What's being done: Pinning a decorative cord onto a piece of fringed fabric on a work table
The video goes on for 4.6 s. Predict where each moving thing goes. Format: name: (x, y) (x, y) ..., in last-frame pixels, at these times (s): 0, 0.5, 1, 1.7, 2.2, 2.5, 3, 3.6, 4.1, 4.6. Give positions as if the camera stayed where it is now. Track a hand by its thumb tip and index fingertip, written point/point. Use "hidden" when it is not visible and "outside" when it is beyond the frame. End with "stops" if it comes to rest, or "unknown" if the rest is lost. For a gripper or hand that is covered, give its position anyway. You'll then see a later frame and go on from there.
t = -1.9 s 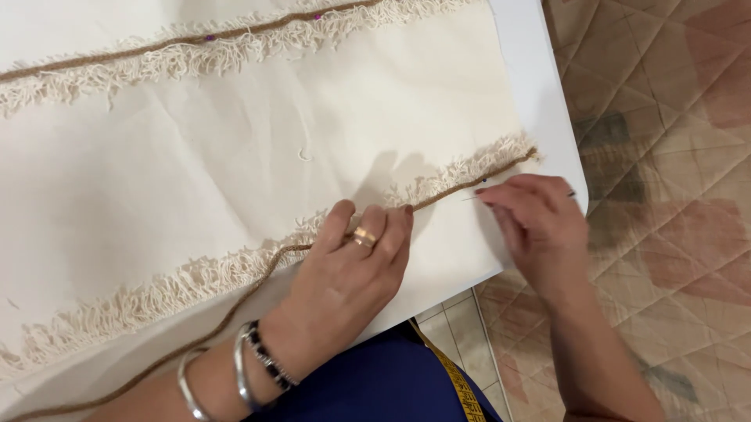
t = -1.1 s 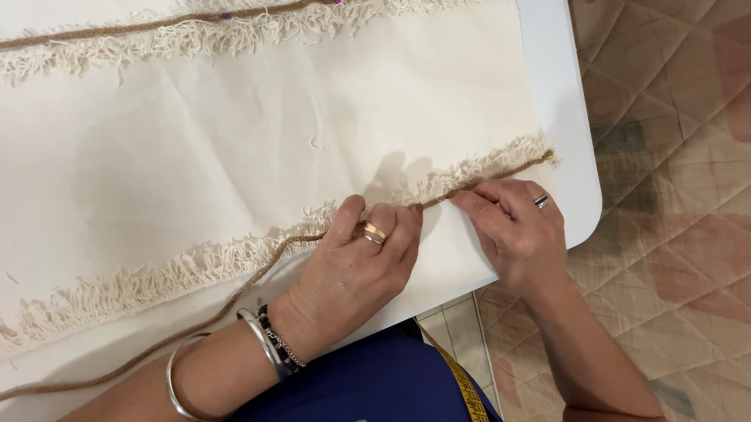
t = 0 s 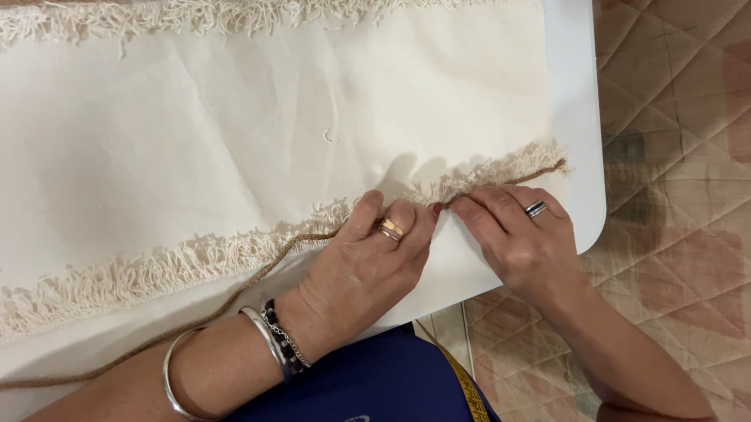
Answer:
left hand: (412, 234)/(434, 201) (417, 231)/(436, 201) (413, 231)/(433, 202) (413, 231)/(425, 212) (419, 227)/(415, 218) (412, 232)/(423, 219) (404, 224)/(410, 226) (422, 230)/(449, 196) (415, 232)/(446, 198) (416, 247)/(446, 203)
right hand: (469, 204)/(456, 201) (470, 199)/(454, 202) (475, 204)/(461, 200) (465, 213)/(454, 203) (468, 203)/(459, 205) (465, 205)/(456, 205) (457, 214)/(468, 201) (476, 196)/(471, 193) (463, 198)/(465, 191) (460, 202)/(465, 199)

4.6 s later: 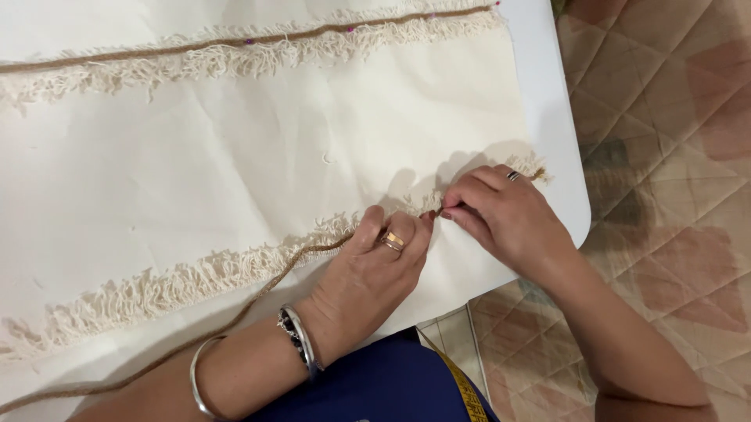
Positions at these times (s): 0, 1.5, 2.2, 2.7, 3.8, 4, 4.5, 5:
brown jute cord: (406, 224) (379, 242) (379, 238) (373, 237) (372, 237) (370, 238) (370, 238) (363, 243)
left hand: (407, 252)/(431, 211) (348, 260)/(356, 255) (334, 262)/(356, 247) (328, 260)/(343, 249) (326, 256)/(333, 247) (330, 261)/(339, 255) (331, 261)/(345, 249) (323, 263)/(338, 256)
right hand: (446, 210)/(449, 206) (414, 231)/(406, 228) (426, 227)/(405, 232) (434, 225)/(411, 229) (421, 224)/(404, 233) (420, 225)/(399, 232) (403, 230)/(393, 236) (395, 236)/(380, 240)

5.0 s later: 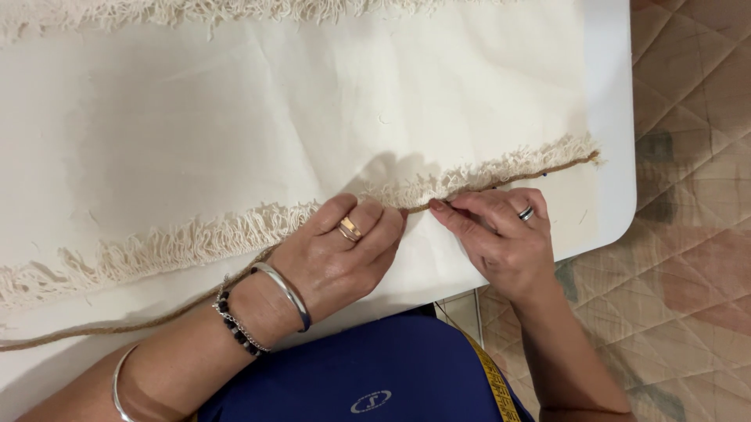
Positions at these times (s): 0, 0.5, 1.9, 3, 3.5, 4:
brown jute cord: (419, 209) (411, 211) (406, 213) (395, 220) (405, 215) (405, 213)
left hand: (383, 223)/(395, 218) (384, 218)/(393, 213) (342, 224)/(370, 216) (345, 231)/(355, 229) (374, 219)/(376, 223) (380, 216)/(383, 216)
right hand: (446, 206)/(433, 208) (434, 217)/(421, 212) (453, 212)/(439, 208) (447, 214)/(433, 212) stops

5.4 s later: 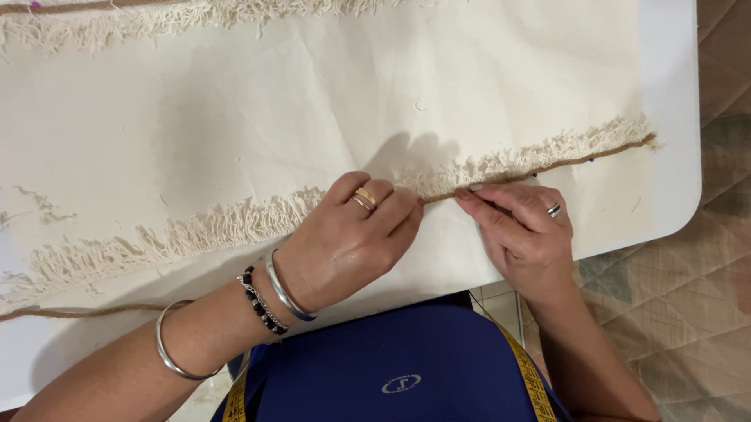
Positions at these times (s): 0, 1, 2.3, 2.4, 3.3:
left hand: (406, 202)/(412, 206) (392, 210)/(407, 203) (391, 215)/(410, 199) (394, 216)/(411, 200) (389, 212)/(407, 197)
right hand: (468, 200)/(461, 196) (451, 206)/(439, 202) (504, 209)/(485, 192) (512, 209)/(487, 191) (486, 200)/(461, 196)

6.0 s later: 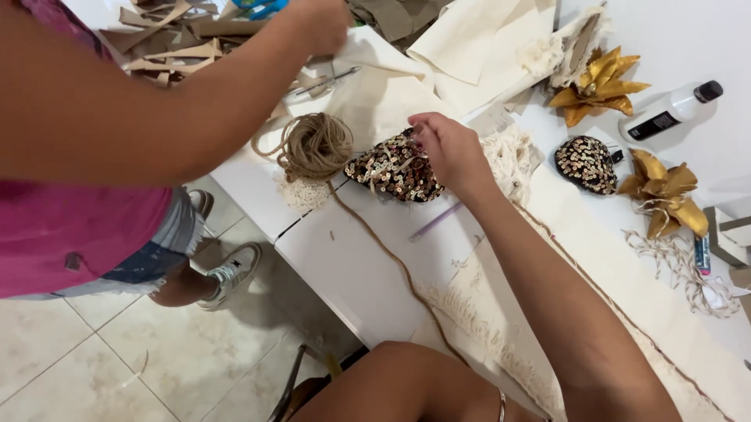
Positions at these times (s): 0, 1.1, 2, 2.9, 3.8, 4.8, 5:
silver sewing pin: (414, 131) outside outside outside stops
right hand: (420, 130)/(408, 126) outside outside outside outside outside outside

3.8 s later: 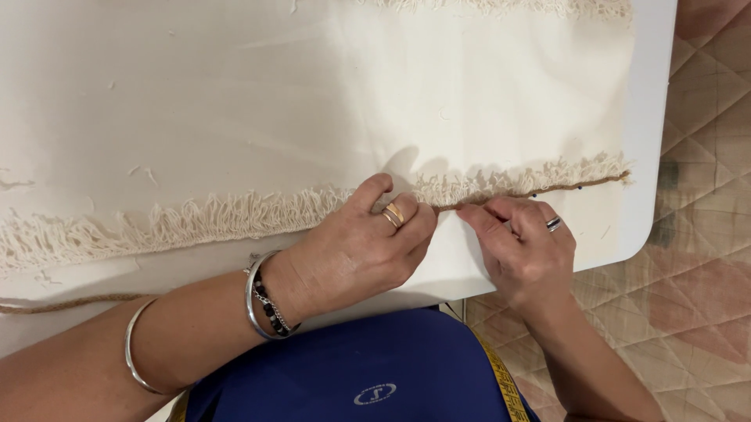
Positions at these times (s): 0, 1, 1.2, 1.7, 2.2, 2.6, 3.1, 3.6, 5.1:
left hand: (419, 221)/(423, 221) (416, 220)/(417, 223) (413, 222)/(415, 223) (412, 223)/(416, 224) (414, 218)/(414, 222) (413, 222)/(419, 220) (408, 227)/(407, 233) (408, 224)/(410, 228) (414, 225)/(413, 230)
right hand: (483, 209)/(464, 209) (477, 210)/(460, 201) (476, 214)/(456, 201) (458, 205)/(452, 205) (466, 209)/(464, 215) (480, 206)/(460, 197) (471, 219)/(453, 197) (465, 215)/(459, 214) (453, 214)/(473, 208)

